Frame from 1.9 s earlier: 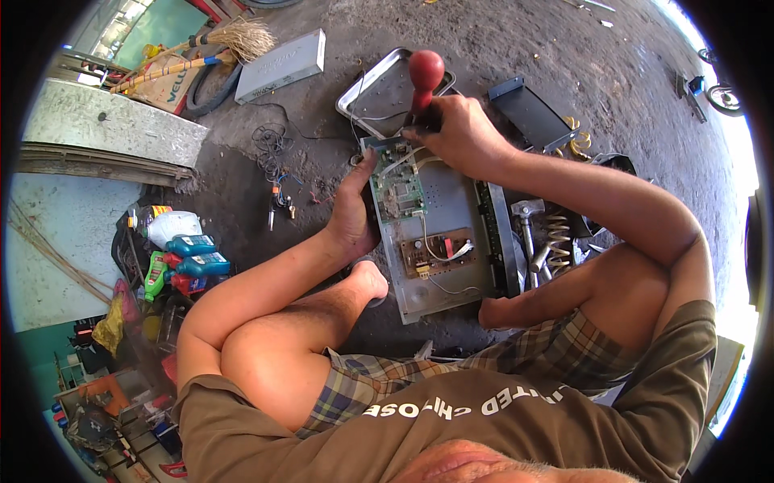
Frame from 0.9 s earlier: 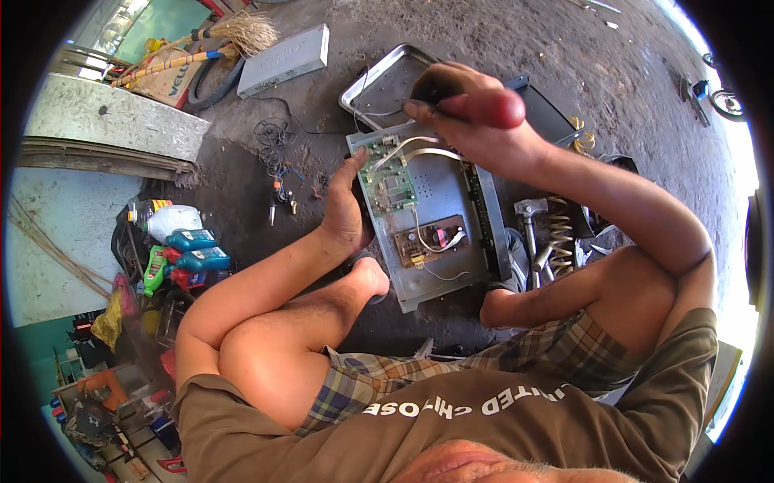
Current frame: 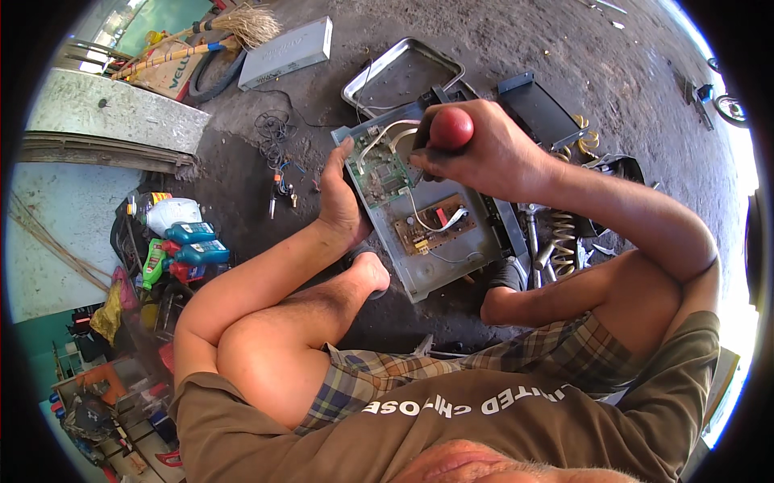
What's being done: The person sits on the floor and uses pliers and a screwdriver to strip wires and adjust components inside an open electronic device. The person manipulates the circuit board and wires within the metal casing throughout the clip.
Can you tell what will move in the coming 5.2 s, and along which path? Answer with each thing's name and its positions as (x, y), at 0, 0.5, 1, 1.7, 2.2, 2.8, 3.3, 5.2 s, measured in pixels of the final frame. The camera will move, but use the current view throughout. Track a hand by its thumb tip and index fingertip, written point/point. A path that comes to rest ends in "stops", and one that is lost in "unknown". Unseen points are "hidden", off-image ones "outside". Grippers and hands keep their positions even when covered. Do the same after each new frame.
red-handled screwdriver: (446, 133) (440, 179) (505, 148) (499, 188) (488, 191) (488, 192) (488, 183) (465, 173)
open metal device casing: (429, 198) (421, 188) (444, 179) (467, 189) (466, 189) (468, 189) stops
green circuit board: (380, 167) (375, 161) (418, 147) (453, 161) (454, 160) (454, 160) (458, 156) (461, 148)
left hand: (346, 138)/(393, 137) (344, 134)/(388, 130) (400, 120)/(420, 127) (442, 152)/(442, 154) (461, 191)/(435, 161) (461, 191)/(435, 163) (464, 190)/(436, 153) (463, 182)/(462, 175)
right hand: (421, 160)/(431, 149) (426, 199)/(423, 180) (497, 161)/(503, 136) (496, 192)/(504, 184) (485, 198)/(492, 186) (485, 198)/(492, 187) (486, 185)/(491, 187) (470, 181)/(463, 159)

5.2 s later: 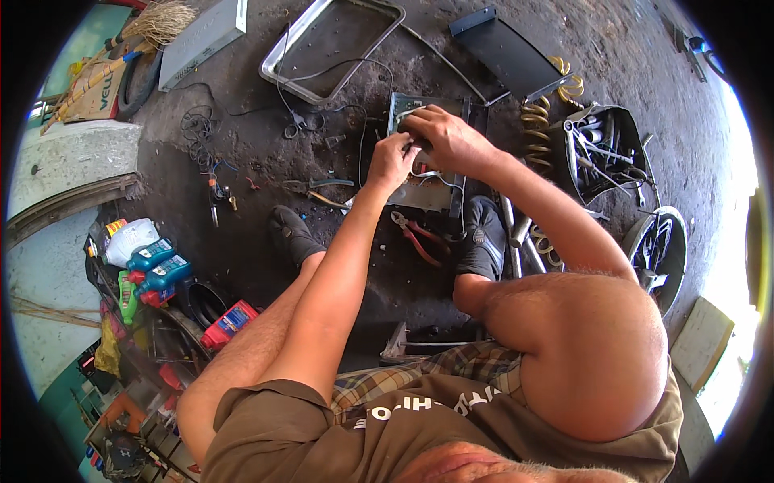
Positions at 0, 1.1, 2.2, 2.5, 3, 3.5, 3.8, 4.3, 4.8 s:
red-handled screwdriver: (417, 140) (417, 140) (402, 137) (399, 135) (408, 129) (415, 135) (419, 140) (423, 143) (451, 141)
right hand: (424, 151)/(410, 127) (421, 151)/(409, 124) (698, 207)/(700, 209) (699, 196)/(701, 198) (440, 113)/(436, 84) (423, 144)/(416, 128) (431, 153)/(421, 133) (430, 157)/(425, 134) (461, 150)/(452, 132)

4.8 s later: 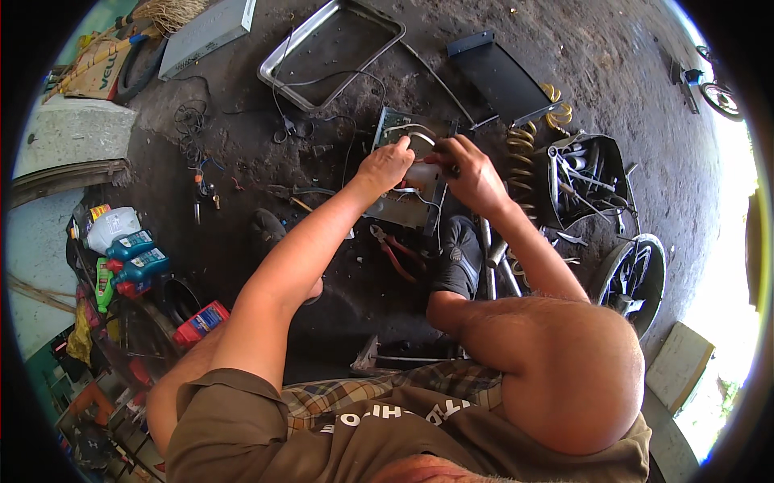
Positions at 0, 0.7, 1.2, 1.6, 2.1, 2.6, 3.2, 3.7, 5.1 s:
red-handled screwdriver: (437, 159) (474, 172) (465, 195) (464, 196) (469, 198) (467, 198) (468, 198) (463, 204) (452, 191)
green circuit board: (394, 128) (394, 128) (394, 128) (394, 128) (394, 128) (394, 128) (394, 128) (394, 128) (427, 141)
left hand: (403, 158)/(402, 159) (393, 134)/(393, 135) (368, 122)/(376, 119) (366, 110)/(370, 114) (422, 141)/(418, 136) (430, 158)/(432, 155) (358, 89)/(350, 85) (379, 156)/(380, 139) (398, 165)/(407, 151)
right hand: (445, 168)/(438, 151) (488, 142)/(486, 159) (464, 164)/(466, 184) (461, 165)/(465, 185) (465, 165)/(469, 183) (464, 167)/(468, 182) (465, 165)/(470, 184) (454, 176)/(459, 190) (435, 171)/(434, 176)

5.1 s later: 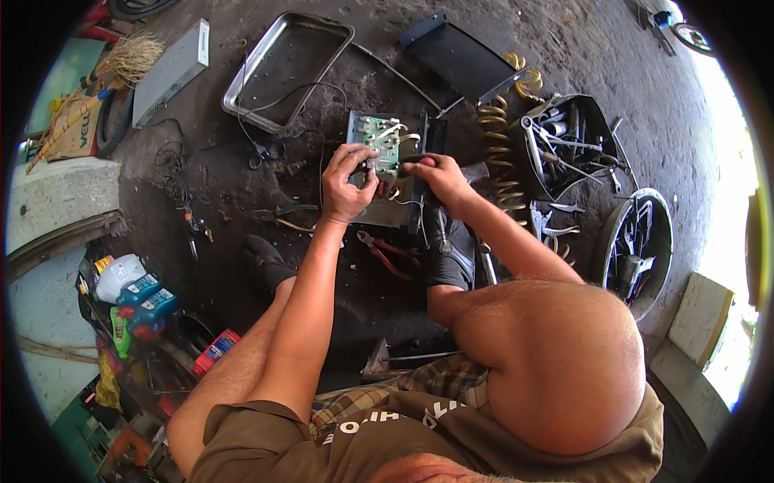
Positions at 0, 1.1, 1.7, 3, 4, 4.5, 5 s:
red-handled screwdriver: (431, 184) (450, 181) (439, 172) (440, 174) (435, 181) (428, 171) (411, 173)
green circuit board: (379, 142) (422, 134) (392, 126) (394, 123) (394, 123) (391, 123) (388, 127)
left hand: (370, 169)/(374, 152) (354, 180)/(352, 162) (354, 185)/(357, 158) (356, 174)/(360, 150) (358, 169)/(356, 150) (358, 169)/(357, 150) (361, 168)/(352, 154)
right hand: (408, 167)/(410, 172) (437, 149)/(436, 153) (413, 147)/(419, 155) (437, 172)/(446, 166) (432, 184)/(445, 185) (434, 178)/(435, 164) (412, 181)/(405, 164)

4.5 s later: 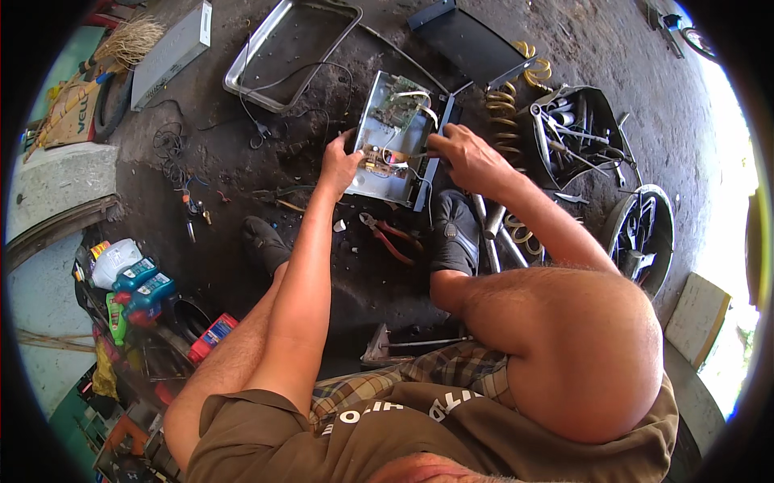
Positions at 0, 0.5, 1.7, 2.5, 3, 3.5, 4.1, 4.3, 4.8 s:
red-handled screwdriver: (435, 153) (417, 154) (409, 148) (418, 150) (416, 149) (438, 131) (444, 127) (453, 124) (437, 145)
left hand: (362, 150)/(361, 131) (365, 149)/(355, 135) (408, 158)/(408, 145) (410, 157)/(407, 153) (410, 160)/(405, 157) (406, 157)/(403, 156) (409, 151)/(402, 148) (382, 109)/(371, 114) (340, 108)/(336, 100)
right hand: (441, 160)/(442, 146) (418, 162)/(412, 145) (413, 155)/(398, 136) (414, 152)/(416, 138) (425, 158)/(417, 147) (446, 135)/(448, 124) (455, 130)/(457, 119) (464, 127)/(467, 118) (440, 147)/(446, 129)

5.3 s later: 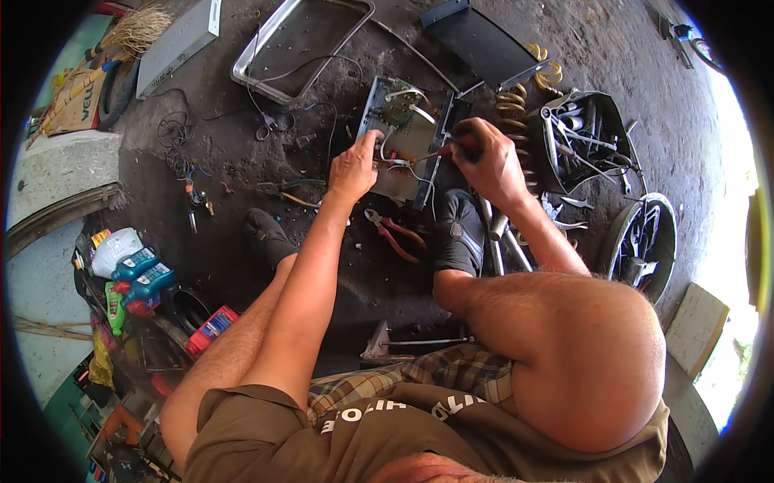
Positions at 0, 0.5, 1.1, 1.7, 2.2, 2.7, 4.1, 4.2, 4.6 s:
red-handled screwdriver: (449, 149) (441, 147) (413, 165) (410, 171) (410, 168) (413, 164) (409, 172) (408, 176) (395, 169)
open metal device casing: (405, 144) (402, 143) (410, 132) stops
green circuit board: (400, 106) (395, 107) (408, 94) (410, 93) stops
left hand: (369, 166)/(376, 135) (349, 155)/(345, 138) (371, 160)/(359, 129) (377, 158)/(368, 127) (375, 158)/(369, 128) (376, 154)/(370, 128) (376, 153)/(371, 128) stops
right hand: (453, 149)/(460, 132) (446, 148)/(451, 128) (423, 176)/(420, 157) (419, 185)/(410, 162) (417, 181)/(415, 159) (416, 169)/(431, 166) (408, 181)/(416, 169) (409, 183)/(411, 171) (395, 173)/(391, 157)

